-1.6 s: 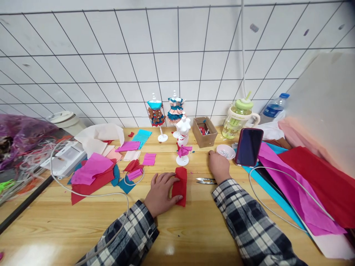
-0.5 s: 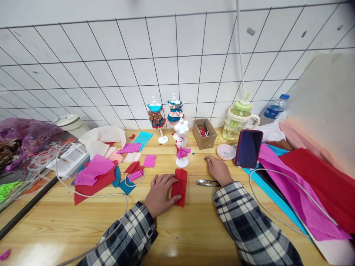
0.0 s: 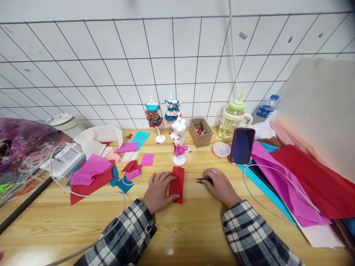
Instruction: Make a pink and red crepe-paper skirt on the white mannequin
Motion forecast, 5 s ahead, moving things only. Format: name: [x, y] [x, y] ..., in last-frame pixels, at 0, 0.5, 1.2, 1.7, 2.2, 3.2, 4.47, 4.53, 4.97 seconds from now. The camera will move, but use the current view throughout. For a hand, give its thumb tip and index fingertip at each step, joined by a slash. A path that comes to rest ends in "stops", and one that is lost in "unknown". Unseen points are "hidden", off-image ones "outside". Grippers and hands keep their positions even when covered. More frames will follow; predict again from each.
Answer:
metal thread snips: [204, 181] [205, 188] [205, 188] [205, 188] [201, 189] [204, 189] [208, 175] stops
thin white tape roll: [132, 175] [132, 175] [132, 175] [132, 175] [132, 175] [133, 176] [107, 166] [110, 167] [125, 168]
small teal crepe-paper scrap: [125, 185] [125, 185] [125, 185] [125, 185] [125, 185] hidden [130, 171] [132, 175] [131, 175]
left hand: [178, 196]/[178, 180] [179, 195]/[178, 180] [179, 196]/[178, 180] [178, 196]/[177, 180] [178, 195]/[177, 180] [127, 181]/[130, 174] [104, 173]/[103, 167] [105, 173]/[104, 167] [113, 171]/[118, 170]
right hand: [203, 180]/[203, 179] [208, 153]/[207, 155] [215, 145]/[208, 150] [210, 129]/[207, 128] [205, 180]/[198, 172] [213, 192]/[207, 185] [213, 178]/[210, 172] stops

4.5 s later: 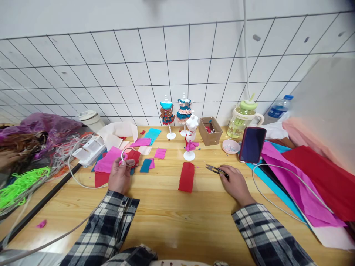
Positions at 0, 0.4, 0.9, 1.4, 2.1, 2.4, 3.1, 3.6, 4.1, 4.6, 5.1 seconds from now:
thin white tape roll: [129, 157] [141, 158] [135, 164] [165, 167] [187, 172] [187, 172] [185, 173] [171, 161] [169, 163] stops
white mannequin with pink and red skirt: [191, 135] [191, 135] [191, 135] [191, 135] [191, 135] [191, 135] [191, 135] [193, 135] [172, 146] [157, 160] [158, 163]
folded red crepe-paper strip: [187, 177] [187, 177] [187, 177] [185, 172] [183, 185] stops
left hand: [125, 161]/[123, 157] [132, 159]/[136, 159] [131, 165]/[136, 162] [166, 175]/[169, 175] [187, 180]/[190, 179] [187, 181]/[191, 181] [188, 184]/[191, 182] [174, 167]/[178, 161] [159, 159]/[160, 147] [166, 162]/[161, 152] [167, 164]/[164, 154]
right hand: [222, 174]/[218, 169] [222, 174]/[218, 169] [220, 174]/[217, 166] [189, 175]/[189, 176] [195, 176]/[194, 167] [192, 178]/[194, 168] [194, 177]/[192, 168] [188, 152]/[192, 152] [183, 168]/[184, 172] [177, 178]/[177, 177] [178, 169]/[177, 168]

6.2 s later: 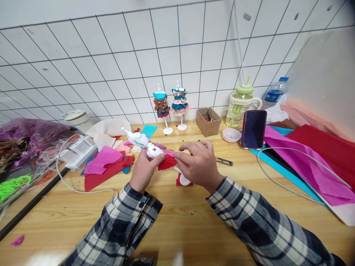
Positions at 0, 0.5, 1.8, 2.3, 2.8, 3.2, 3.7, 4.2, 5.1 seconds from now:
metal thread snips: [224, 161] [224, 161] [224, 161] [224, 161] [224, 161] [224, 161] [219, 158] [186, 182] [192, 180]
thin white tape roll: [167, 156] [167, 156] [167, 156] [167, 156] [167, 156] [167, 156] [167, 156] [173, 157] [185, 167]
white mannequin with pink and red skirt: [154, 151] [148, 149] [156, 150] [161, 147] [202, 125] [197, 128] stops
folded red crepe-paper strip: [180, 180] [180, 180] [180, 180] [180, 180] [187, 177] [187, 178] [186, 173] stops
left hand: [166, 154]/[160, 147] [161, 152]/[154, 148] [165, 155]/[158, 146] [156, 148]/[157, 140] [189, 187]/[190, 176] [190, 191]/[190, 175] [167, 164]/[166, 163] [168, 156]/[170, 156] [188, 182]/[191, 176]
right hand: [179, 158]/[176, 157] [173, 168]/[178, 171] [178, 152]/[181, 147] [180, 161]/[176, 161] [196, 144]/[193, 143] [197, 148]/[196, 144] [219, 159]/[222, 158] [190, 178]/[188, 177] [194, 170]/[188, 155]

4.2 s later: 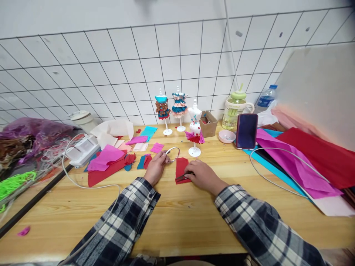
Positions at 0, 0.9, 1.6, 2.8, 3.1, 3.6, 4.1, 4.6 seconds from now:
metal thread snips: [184, 177] [190, 172] stops
thin white tape roll: [172, 155] [185, 161] [179, 160] [187, 166] [187, 166] [184, 168] [188, 168] [180, 162]
left hand: [168, 154]/[170, 154] [185, 177]/[189, 172] [180, 171]/[180, 155] [182, 176]/[186, 179] [181, 176]/[185, 181] [178, 175]/[182, 182] [179, 177]/[188, 178] [181, 171]/[182, 176]
right hand: [187, 174]/[186, 173] [191, 166]/[186, 152] [186, 170]/[183, 160] [191, 162]/[188, 164] [191, 163]/[188, 163] [190, 167]/[185, 168] [191, 163]/[191, 167] [193, 163]/[193, 156]

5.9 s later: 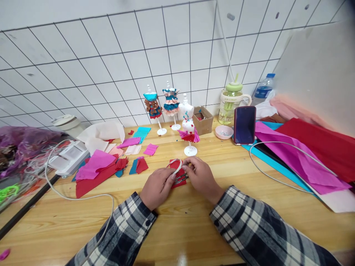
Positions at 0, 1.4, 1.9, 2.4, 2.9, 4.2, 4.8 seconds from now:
thin white tape roll: [175, 168] [141, 157] [151, 161] stops
short white tape strip: hidden [180, 162] [176, 173] [176, 169] [178, 167] [180, 173] [176, 177]
left hand: [174, 176]/[178, 173] [148, 158]/[150, 159] [166, 166]/[170, 168] [172, 172]/[175, 175] [174, 176]/[184, 170] [179, 180]/[183, 178] [176, 177]/[177, 180]
right hand: [185, 166]/[183, 167] [188, 166]/[187, 168] [180, 171]/[184, 173] [186, 164]/[188, 164] [182, 173]/[180, 171] [182, 176]/[181, 177] [177, 177]/[177, 180]

